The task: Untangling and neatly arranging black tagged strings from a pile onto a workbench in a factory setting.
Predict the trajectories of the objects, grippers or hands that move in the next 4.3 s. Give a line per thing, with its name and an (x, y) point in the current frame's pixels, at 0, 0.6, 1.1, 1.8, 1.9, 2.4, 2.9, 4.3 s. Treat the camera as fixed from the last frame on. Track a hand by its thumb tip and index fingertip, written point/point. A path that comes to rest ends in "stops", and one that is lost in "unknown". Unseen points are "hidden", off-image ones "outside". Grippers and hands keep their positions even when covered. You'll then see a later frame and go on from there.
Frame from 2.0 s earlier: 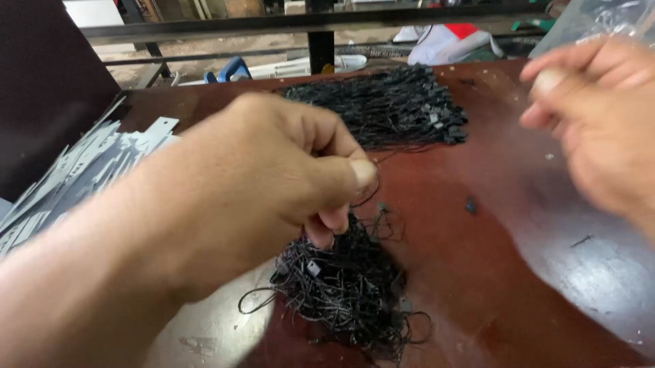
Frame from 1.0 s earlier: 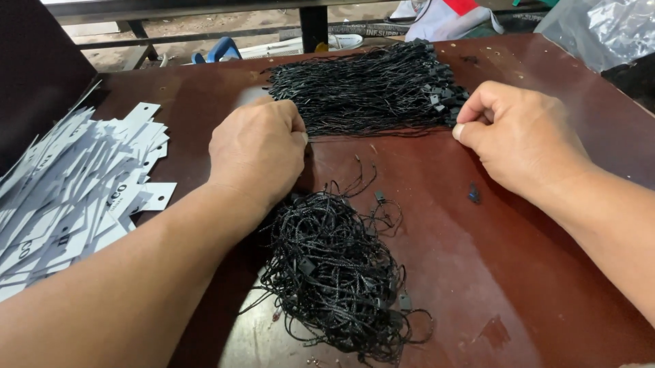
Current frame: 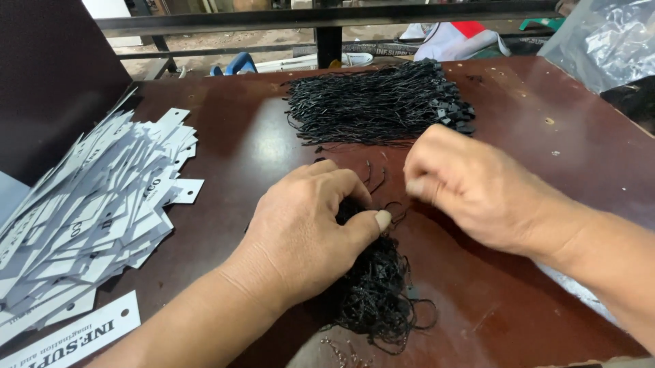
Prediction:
tangled pile of black strings: (358, 274) (336, 260) (340, 261) (340, 261) (340, 261) (340, 261) (356, 256) (381, 259)
black tag string: (401, 206) (421, 145) (413, 127) (390, 151) (392, 150) (386, 129) hidden hidden
left hand: (384, 212)/(362, 213) (364, 162)/(354, 185) (271, 118)/(299, 109) (300, 154)/(314, 160) (302, 156)/(314, 159) (297, 122)/(302, 126) (362, 171)/(355, 184) (360, 193)/(363, 147)
right hand: (408, 181)/(420, 190) (489, 122)/(483, 118) (510, 108)/(506, 105) (472, 144)/(469, 151) (471, 144)/(467, 149) (482, 125)/(480, 123) (465, 131)/(457, 128) (383, 190)/(381, 184)

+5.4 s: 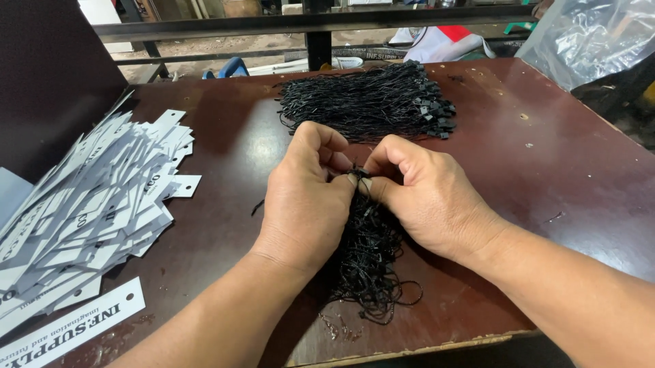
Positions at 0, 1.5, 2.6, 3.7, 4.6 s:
tangled pile of black strings: (363, 245) (350, 243) stops
black tag string: (360, 176) (400, 132) (396, 138) (377, 152) (381, 156)
left hand: (343, 183)/(344, 155) (378, 148)/(366, 123) (320, 132)/(318, 148) (338, 138)/(323, 142) (309, 154)/(301, 163)
right hand: (366, 183)/(372, 183) (418, 98)/(410, 91) (489, 124)/(478, 125) (403, 147)/(390, 120) (453, 146)/(447, 147)

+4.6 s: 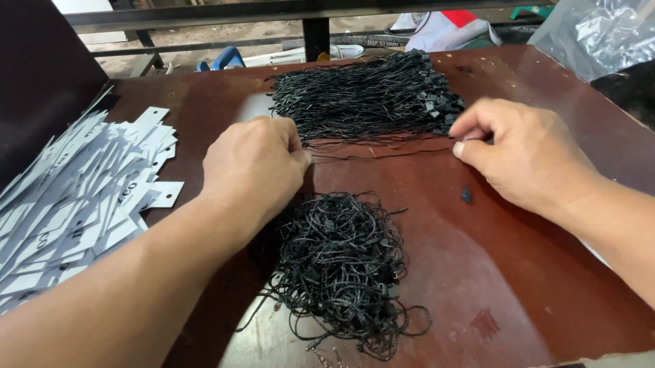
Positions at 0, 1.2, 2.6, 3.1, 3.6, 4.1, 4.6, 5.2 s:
black tag string: hidden hidden hidden (346, 177) (364, 175) (385, 167) (404, 130) (381, 147)
left hand: (301, 154)/(292, 164) (323, 151)/(322, 151) (325, 169)/(320, 175) (328, 181)/(333, 173) (319, 178)/(330, 166) (332, 155)/(316, 119) (344, 147)/(344, 175) (286, 150)/(296, 154)
right hand: (461, 144)/(455, 145) (440, 158)/(427, 147) (397, 193)/(383, 177) (362, 183)/(352, 185) (392, 171)/(388, 163) (418, 144)/(413, 139) (486, 87)/(485, 88) (472, 138)/(468, 144)

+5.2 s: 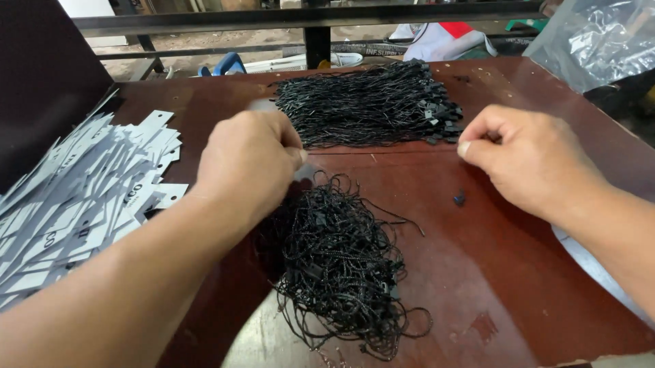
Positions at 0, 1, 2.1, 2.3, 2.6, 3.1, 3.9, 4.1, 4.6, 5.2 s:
tangled pile of black strings: (333, 264) (333, 264) (344, 241) (352, 234) (347, 229) (372, 257) (379, 257) (371, 258) (373, 265) (364, 268)
black tag string: hidden hidden hidden (383, 197) (389, 170) (413, 176) (401, 162) (414, 135) (442, 151) (449, 112)
left hand: (290, 153)/(300, 158) (295, 143)/(296, 150) (327, 143)/(334, 137) (324, 145)/(323, 128) (301, 162)/(308, 143) (413, 162)/(400, 169) (388, 169)/(388, 183) (383, 188)/(378, 201) (346, 214)/(364, 222) (450, 154)/(432, 109)
right hand: (471, 145)/(467, 151) (463, 145)/(465, 150) (413, 195)/(395, 177) (395, 193)/(392, 201) (419, 169)/(413, 185) (401, 167)/(413, 168) (406, 143)/(411, 159) (471, 78)/(472, 79) (521, 81)/(522, 87) (461, 54)/(463, 65)

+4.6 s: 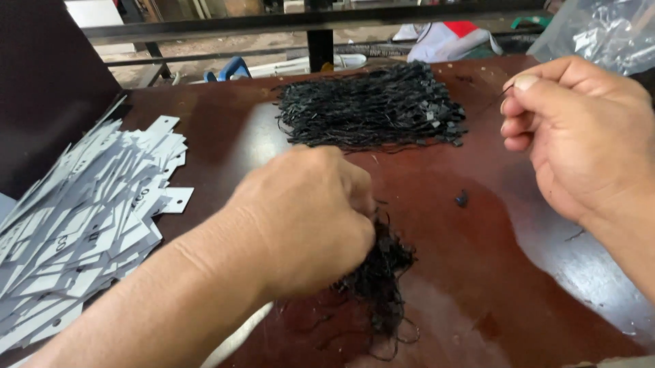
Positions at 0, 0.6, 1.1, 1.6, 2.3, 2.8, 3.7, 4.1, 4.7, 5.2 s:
tangled pile of black strings: (370, 268) (360, 271) (315, 243) (320, 249) (312, 250) stops
black tag string: (440, 153) (443, 116) (396, 145) (425, 137) (380, 163) (379, 152) (375, 151) (372, 144) hidden hidden
left hand: (343, 218)/(362, 225) (441, 158)/(425, 113) (264, 182)/(292, 186) (380, 157)/(389, 173) (294, 166)/(303, 169) (304, 155)/(298, 165) (302, 149)/(298, 161) (286, 137)/(288, 144) (273, 142)/(284, 143) (276, 149)/(288, 147)
right hand: (516, 84)/(517, 90) (454, 59)/(457, 69) (493, 124)/(493, 130) (470, 110)/(468, 110) (468, 154)/(462, 164) (459, 142)/(462, 153) (457, 151)/(440, 149) (464, 146)/(447, 128) (331, 191)/(347, 188) (332, 192)/(339, 192)

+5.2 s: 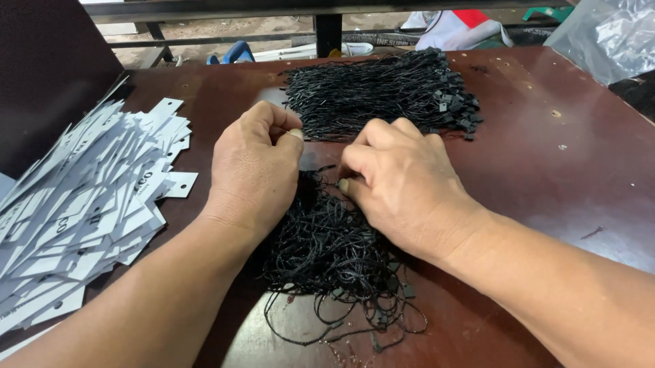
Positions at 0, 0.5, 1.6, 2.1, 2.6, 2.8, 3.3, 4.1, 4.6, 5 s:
tangled pile of black strings: (325, 245) (325, 245) (366, 256) (346, 252) (391, 287) (342, 246) stops
black tag string: (333, 186) (356, 165) (471, 109) (520, 150) (452, 165) (453, 164) (415, 122) (394, 150) (395, 152) (393, 138)
left hand: (291, 136)/(303, 134) (337, 135)/(337, 128) (420, 144)/(419, 167) (338, 191)/(343, 189) (456, 194)/(433, 191) (447, 172)/(407, 140) (325, 115)/(335, 133) (309, 142)/(317, 143) (323, 160)/(321, 174) (329, 149)/(314, 162)
right hand: (347, 182)/(354, 183) (388, 153)/(386, 158) (537, 58)/(530, 47) (546, 114)/(530, 108) (499, 85)/(483, 79) (498, 84)/(481, 78) (507, 121)/(494, 122) (514, 143)/(488, 139) (490, 163)/(473, 149) (463, 157)/(467, 131)

